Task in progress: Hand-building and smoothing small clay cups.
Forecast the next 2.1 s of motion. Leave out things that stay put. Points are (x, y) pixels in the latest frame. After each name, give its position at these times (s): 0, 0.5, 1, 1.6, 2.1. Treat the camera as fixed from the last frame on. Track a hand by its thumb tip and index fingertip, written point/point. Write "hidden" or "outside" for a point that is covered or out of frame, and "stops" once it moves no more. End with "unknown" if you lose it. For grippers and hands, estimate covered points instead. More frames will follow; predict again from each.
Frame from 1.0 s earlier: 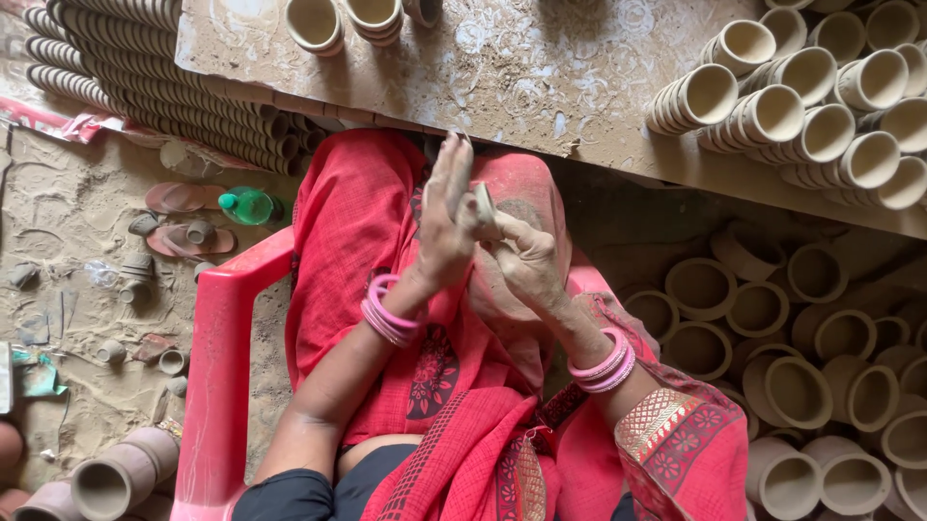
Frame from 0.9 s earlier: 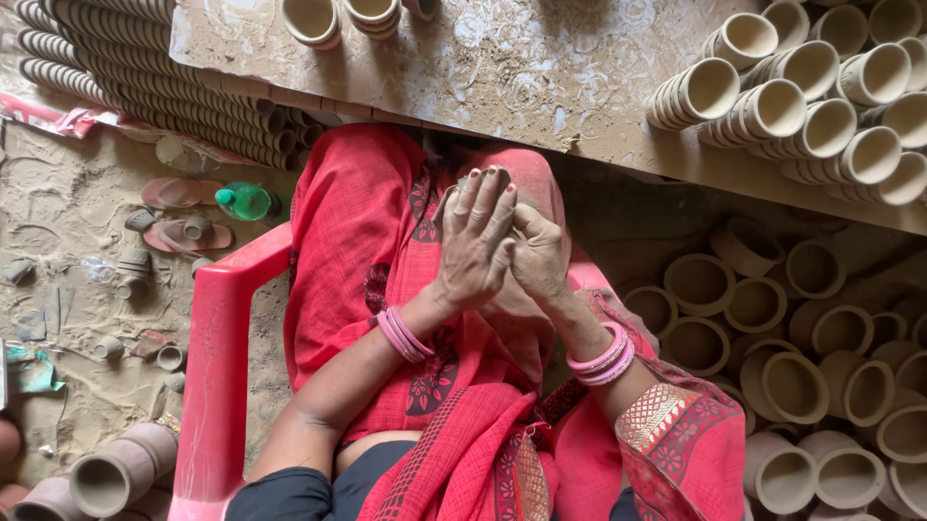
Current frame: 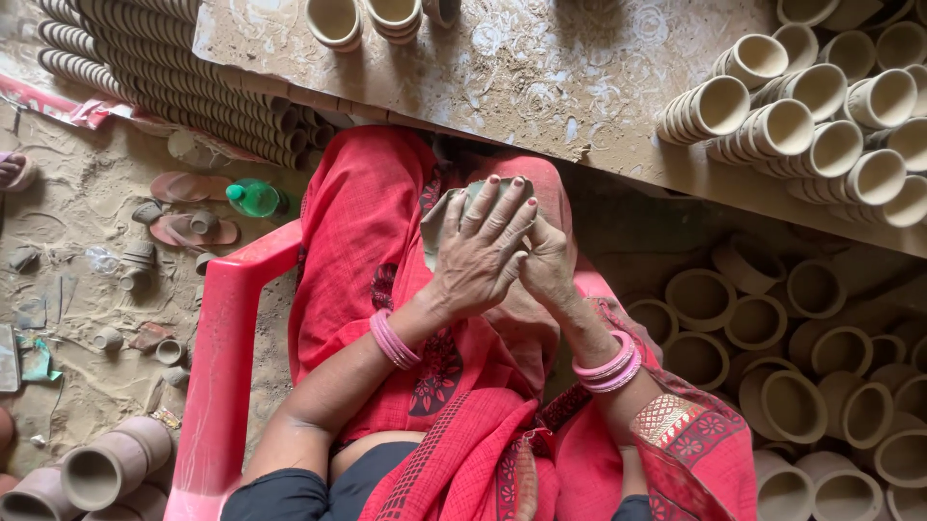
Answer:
grey sanding sheet: (442, 220) (436, 223) (430, 226) (493, 181) (484, 187)
left hand: (520, 242)/(521, 189) (505, 218)/(506, 174) (504, 240)/(502, 191) (491, 230)/(493, 186) (469, 195)/(492, 178)
right hand: (509, 236)/(506, 202) (502, 243)/(493, 218) (500, 245)/(496, 222) (499, 251)/(492, 231) (496, 252)/(489, 230)

